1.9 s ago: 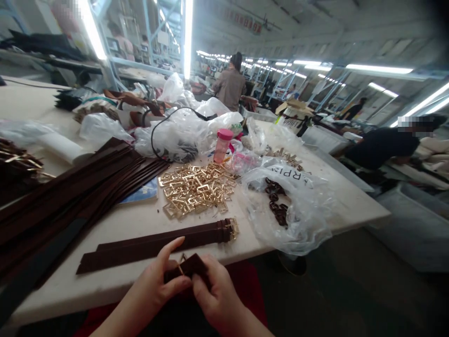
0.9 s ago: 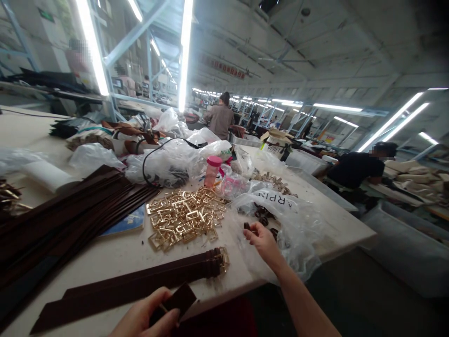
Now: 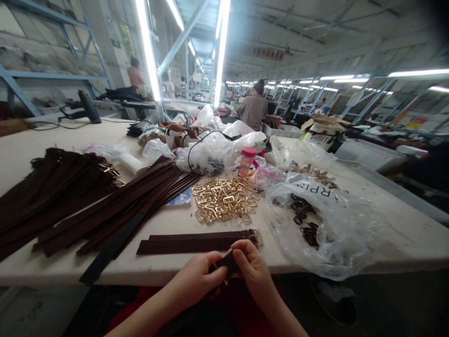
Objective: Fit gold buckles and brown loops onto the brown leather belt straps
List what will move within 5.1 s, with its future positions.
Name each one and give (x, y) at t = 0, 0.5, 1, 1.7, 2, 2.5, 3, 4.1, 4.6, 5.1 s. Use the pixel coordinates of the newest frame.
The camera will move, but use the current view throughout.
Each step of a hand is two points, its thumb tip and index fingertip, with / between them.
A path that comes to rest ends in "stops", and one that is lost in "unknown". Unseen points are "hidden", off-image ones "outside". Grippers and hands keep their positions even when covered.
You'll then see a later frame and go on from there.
brown leather belt strap: (219, 266) (211, 274) (212, 278) (216, 291) (214, 291) (207, 294) (212, 310) (216, 319) (218, 277) (206, 240)
gold buckle: (221, 270) (220, 273) (224, 277) (238, 270) (243, 264) (246, 268) hidden (248, 296) (252, 268) (254, 238)
left hand: (230, 271)/(230, 277) (220, 281)/(228, 265) (220, 278)/(225, 261) (223, 299)/(220, 299) (224, 287)/(224, 287) (223, 283)/(226, 281) (219, 299)/(226, 298) (227, 307)/(229, 300) (224, 277)/(220, 278) (196, 216)/(192, 216)
right hand: (236, 251)/(234, 253) (228, 260)/(227, 263) (230, 270)/(228, 269) (234, 277)/(237, 281) (233, 268)/(238, 267) (232, 270)/(237, 263) unknown

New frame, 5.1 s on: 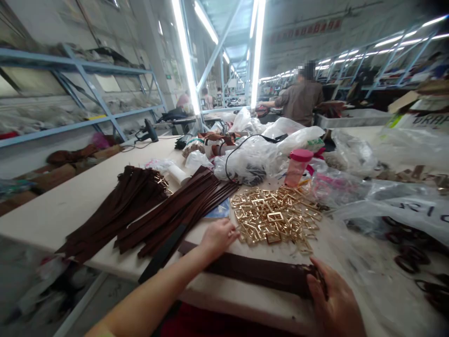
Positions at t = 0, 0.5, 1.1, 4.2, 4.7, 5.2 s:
brown leather belt strap: (249, 269) (243, 266) (232, 264) stops
brown leather belt strap: (181, 229) (187, 215) outside (269, 321) (267, 324) (265, 327)
clear plastic bag of brown loops: (403, 248) (403, 248) (403, 248) (403, 248) (421, 254) (439, 258)
left hand: (236, 234)/(232, 232) (199, 206)/(197, 206) outside (279, 318)/(283, 316) unknown
right hand: (309, 279)/(310, 262) (309, 281)/(314, 263) (313, 291)/(308, 298) outside outside outside

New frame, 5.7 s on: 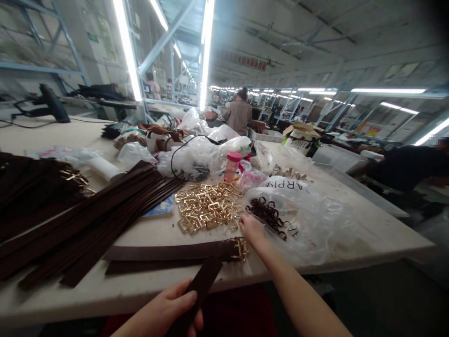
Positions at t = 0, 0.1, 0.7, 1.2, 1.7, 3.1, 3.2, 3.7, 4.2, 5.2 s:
brown leather belt strap: (191, 300) (190, 297) (197, 279) (197, 288) (192, 274) (191, 285) (193, 285) (190, 285) (186, 292) (188, 299)
gold buckle: hidden hidden hidden hidden hidden (200, 275) (206, 273) (197, 277) (193, 285) (193, 295)
small brown loop: (240, 219) (243, 221) (217, 251) (213, 262) hidden hidden hidden hidden hidden hidden
left hand: (201, 288)/(205, 293) (199, 286)/(204, 288) (205, 275)/(206, 286) (205, 286)/(208, 295) (201, 267)/(200, 281) (205, 278)/(208, 287) (204, 283)/(206, 293) (205, 288)/(205, 296) (200, 297)/(201, 308) (198, 304)/(199, 315)
right hand: (241, 223)/(241, 223) (242, 225)/(242, 222) (224, 253)/(224, 260) (216, 266)/(216, 253) (236, 228)/(236, 228) (203, 272)/(200, 261) (212, 262)/(208, 255) (205, 275)/(202, 273) (200, 288)/(198, 280) (208, 287)/(200, 285)

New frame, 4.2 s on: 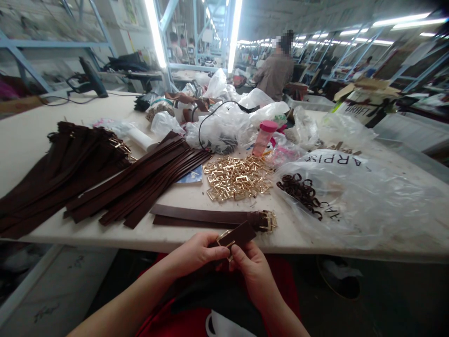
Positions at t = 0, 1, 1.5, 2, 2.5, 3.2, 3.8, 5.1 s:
brown leather belt strap: (219, 246) (220, 252) (219, 253) (217, 255) (218, 255) (222, 252) (222, 252) (227, 244)
gold buckle: (225, 242) (225, 250) (226, 251) (223, 249) (224, 255) (226, 249) (226, 249) (235, 240)
left hand: (233, 252)/(234, 261) (231, 258)/(230, 266) (228, 257)/(231, 265) (229, 258)/(230, 268) (229, 262)/(231, 267) (233, 252)/(226, 263) (234, 251)/(230, 259) (229, 252)/(229, 228)
right hand: (232, 245)/(229, 239) (239, 246)/(230, 243) (233, 245)/(230, 236) (236, 261)/(228, 253) (233, 249)/(233, 241) (234, 253)/(229, 248) (238, 253)/(230, 246) (239, 246)/(234, 237)

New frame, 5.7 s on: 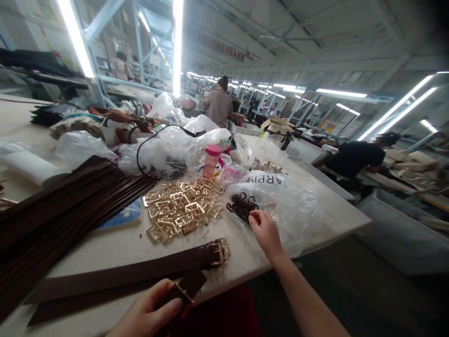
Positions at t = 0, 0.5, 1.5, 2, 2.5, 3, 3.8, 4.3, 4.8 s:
brown leather belt strap: (170, 299) (168, 304) (156, 321) (158, 328) (161, 323) outside outside outside outside
gold buckle: (184, 294) (181, 295) (169, 311) (171, 323) (172, 319) outside (195, 335) (196, 321) hidden
small brown loop: (250, 215) (241, 227) (191, 285) (189, 291) (191, 287) hidden hidden hidden hidden
left hand: (185, 296)/(182, 306) (185, 302)/(180, 307) (169, 323)/(167, 322) (168, 333)/(167, 336) (176, 329)/(172, 329) outside outside/(184, 326) outside outside/(177, 332)
right hand: (248, 220)/(248, 218) (250, 222)/(243, 229) (194, 287)/(183, 286) (193, 291)/(183, 283) (196, 291)/(181, 290) outside outside (180, 331)/outside unknown

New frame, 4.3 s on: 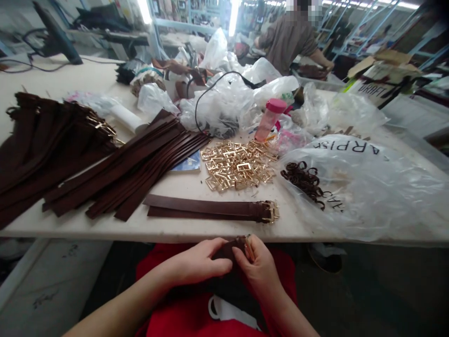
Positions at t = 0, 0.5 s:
left hand: (229, 262)/(234, 258) (227, 249)/(237, 248)

